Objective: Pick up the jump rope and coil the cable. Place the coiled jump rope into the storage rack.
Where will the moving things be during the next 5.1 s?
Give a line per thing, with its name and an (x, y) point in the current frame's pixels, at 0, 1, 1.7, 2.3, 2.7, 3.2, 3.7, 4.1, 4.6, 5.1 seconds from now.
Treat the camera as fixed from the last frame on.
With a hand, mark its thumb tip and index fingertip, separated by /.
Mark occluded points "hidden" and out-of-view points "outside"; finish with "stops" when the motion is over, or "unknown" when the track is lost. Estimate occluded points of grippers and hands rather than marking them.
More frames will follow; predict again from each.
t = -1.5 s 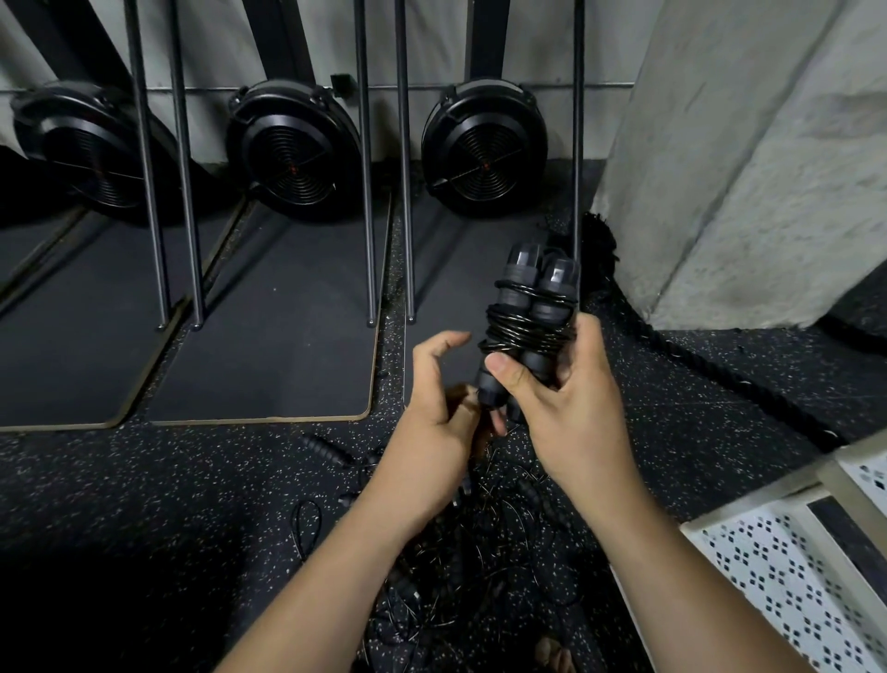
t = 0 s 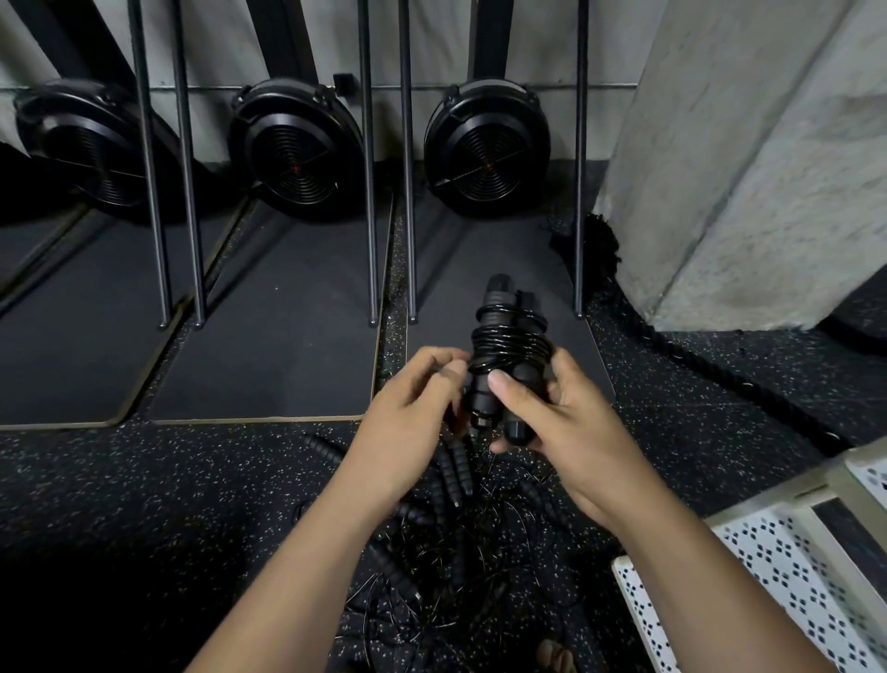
black jump rope: (507, 358) outside outside outside outside outside outside outside outside outside
left hand: (458, 364)/(475, 360) outside outside outside outside outside outside outside outside outside
right hand: (496, 380)/(504, 364) outside outside outside outside outside outside outside outside outside

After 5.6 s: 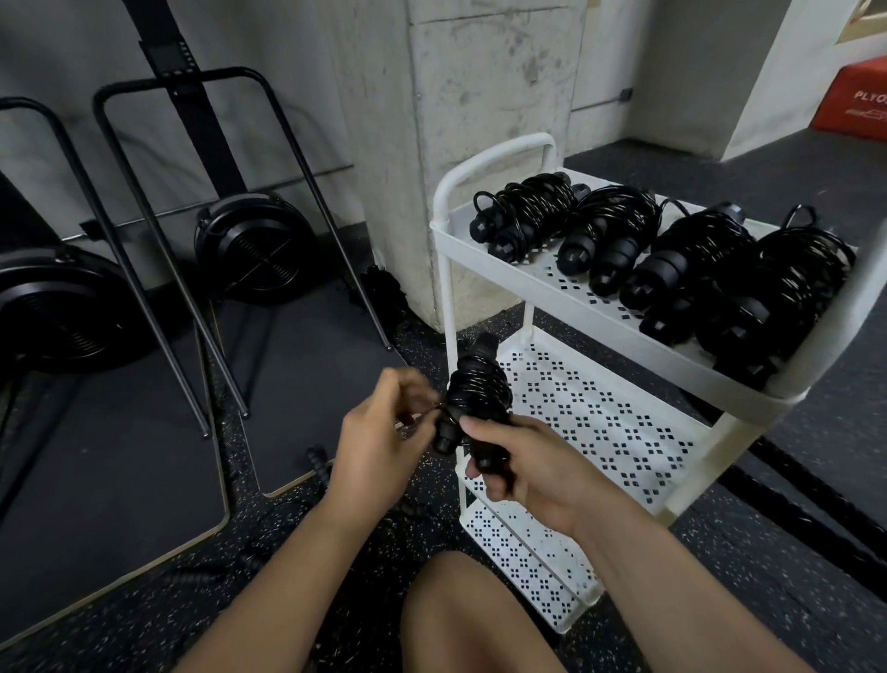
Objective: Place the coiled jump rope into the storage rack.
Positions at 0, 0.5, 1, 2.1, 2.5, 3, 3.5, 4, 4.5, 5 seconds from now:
black jump rope: (477, 398) (471, 398) (450, 423) (457, 420) (489, 437) (485, 439) (491, 441) (499, 375) (496, 371) (505, 384)
left hand: (436, 420)/(422, 391) (428, 403)/(444, 392) (458, 343)/(456, 406) (450, 327)/(473, 354) (476, 335)/(505, 375) (462, 322)/(503, 386) (514, 326)/(511, 370) (506, 420)/(482, 363) (484, 401)/(474, 371) (366, 477)/(366, 462)
right hand: (458, 424)/(454, 436) (451, 422)/(454, 424) (440, 451)/(446, 445) (440, 445)/(446, 444) (568, 397)/(514, 411) (561, 411)/(512, 413) (514, 408)/(490, 418) (508, 339)/(507, 363) (513, 367)/(513, 391) (436, 431)/(434, 438)

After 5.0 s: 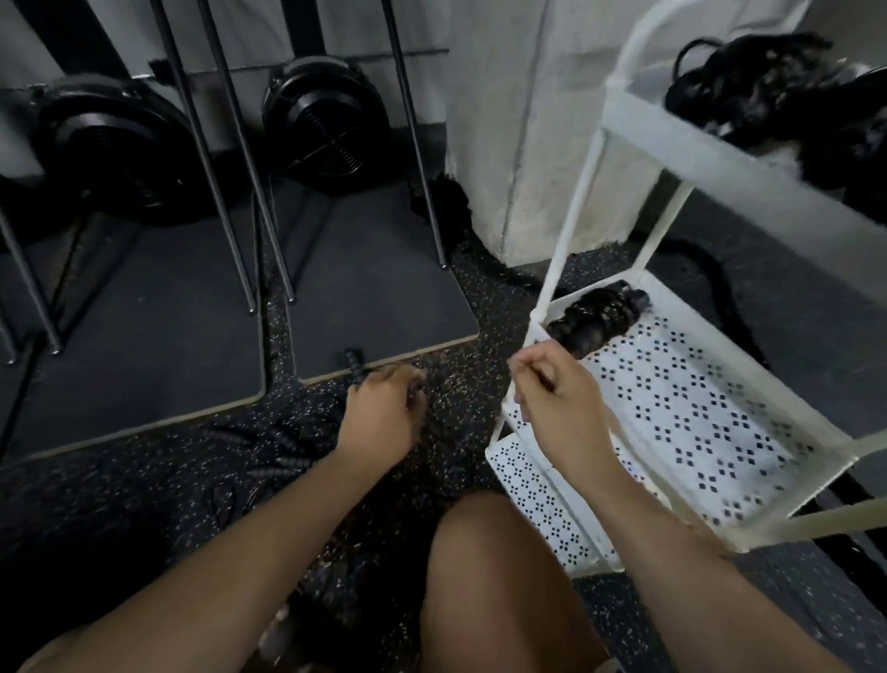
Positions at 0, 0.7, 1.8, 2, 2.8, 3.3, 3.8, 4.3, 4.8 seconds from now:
black jump rope: hidden (420, 427) (391, 416) (369, 392) (299, 234) (294, 346) (263, 370) (283, 374) (303, 347)
left hand: (418, 393)/(420, 379) (372, 483)/(374, 478) (371, 405)/(377, 383) (354, 383)/(361, 361) (298, 393)/(306, 405) (198, 334)/(221, 342) (219, 339)/(223, 367) (240, 323)/(256, 335) (255, 375)/(277, 356)
right hand: (515, 364)/(513, 371) (435, 449)/(435, 445) (391, 423)/(411, 426) (375, 392)/(391, 408) (261, 194)/(267, 214) (272, 363)/(270, 337) (276, 363)/(238, 356) (262, 389)/(272, 387) (264, 345)/(269, 355)

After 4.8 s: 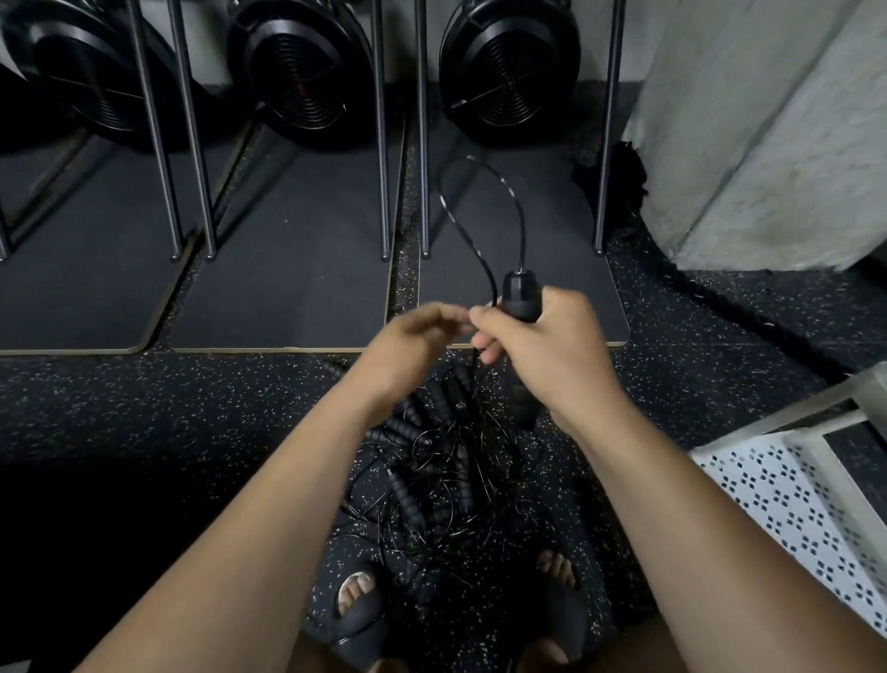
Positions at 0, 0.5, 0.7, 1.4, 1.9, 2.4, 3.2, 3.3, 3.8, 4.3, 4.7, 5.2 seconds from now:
black jump rope: (516, 326) (600, 315) (572, 340) (531, 359) (600, 323) (531, 365) (578, 337) (596, 323) (564, 364) (528, 359) (567, 352) (591, 327)
left hand: (439, 343)/(470, 326) (505, 388)/(513, 399) (504, 351)/(506, 370) (446, 274)/(465, 302) (515, 385)/(524, 393) (486, 303)/(490, 321) (500, 363)/(529, 357) (521, 382)/(543, 378) (503, 327)/(507, 335) (445, 268)/(456, 268) (486, 353)/(514, 345) (510, 374)/(511, 383)
right hand: (479, 314)/(483, 329) (578, 253)/(578, 249) (538, 324)/(539, 304) (489, 347)/(495, 356) (581, 262)/(573, 271) (509, 376)/(506, 369) (534, 295)/(541, 303) (560, 270)/(567, 274) (532, 363)/(528, 345) (495, 361)/(503, 367) (516, 316)/(517, 329) (569, 263)/(550, 260)

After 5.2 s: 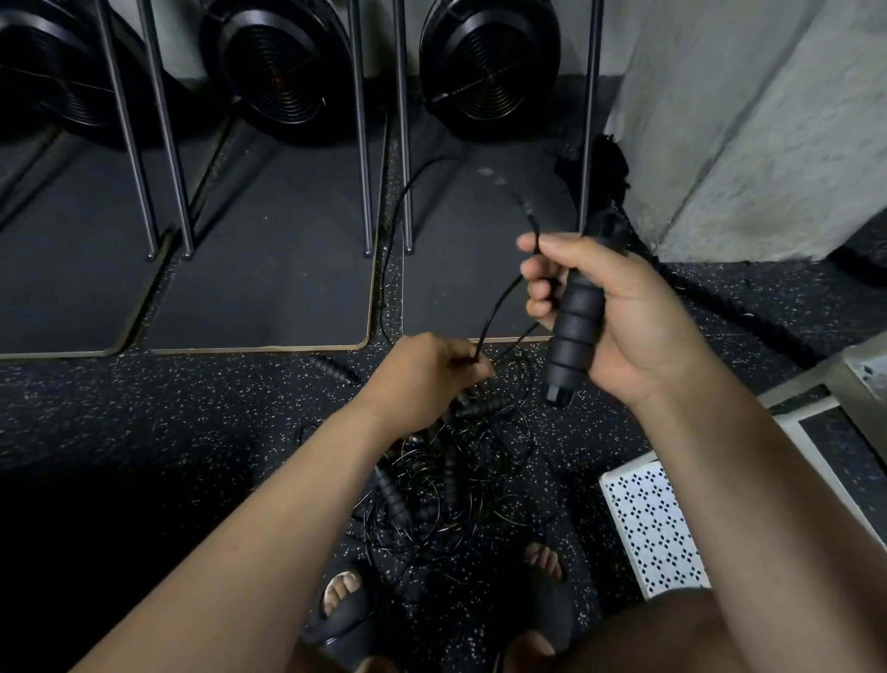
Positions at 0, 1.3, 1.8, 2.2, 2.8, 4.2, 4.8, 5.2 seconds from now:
black jump rope: (565, 316) (574, 307) (517, 354) (501, 356) (577, 305) (563, 312) (518, 354) (499, 356)
left hand: (488, 366)/(489, 376) (506, 393)/(504, 398) (445, 273)/(452, 288) (409, 251)/(418, 291) (491, 386)/(505, 391) (489, 378)/(497, 382) (468, 301)/(470, 325) (436, 261)/(451, 284)
right hand: (540, 251)/(521, 249) (546, 238)/(564, 244) (486, 352)/(478, 335) (463, 361)/(468, 361) (549, 241)/(561, 243) (526, 253)/(535, 266) (492, 362)/(491, 352) (471, 363)/(479, 368)

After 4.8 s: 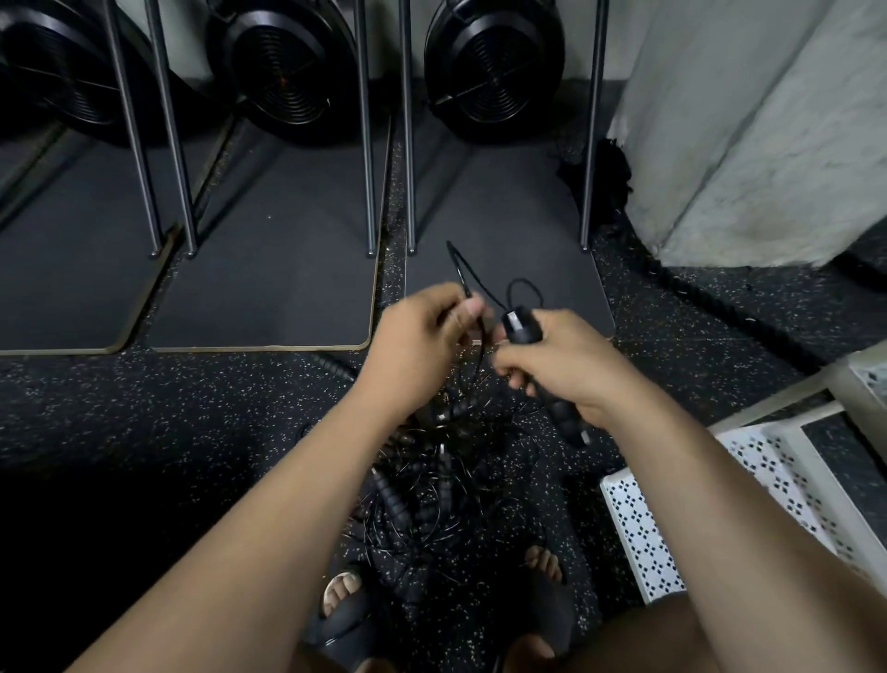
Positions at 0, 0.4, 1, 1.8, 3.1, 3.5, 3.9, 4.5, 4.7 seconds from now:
black jump rope: (524, 355) (505, 357) (577, 310) (507, 360) (487, 348) (481, 328) (466, 305) (466, 284) (530, 261)
left hand: (475, 302)/(476, 325) (443, 261)/(458, 284) (498, 392)/(510, 395) (466, 292)/(474, 310) (466, 294)/(475, 301) (453, 275)/(466, 276) (444, 252)/(455, 258) (438, 262)/(459, 300) (487, 307)/(506, 361)
right hand: (497, 363)/(497, 353) (477, 364)/(484, 368) (549, 251)/(558, 255) (490, 367)/(491, 366) (506, 301)/(502, 300) (497, 276)/(493, 266) (423, 340)/(458, 244) (436, 370)/(436, 293) (489, 318)/(507, 246)

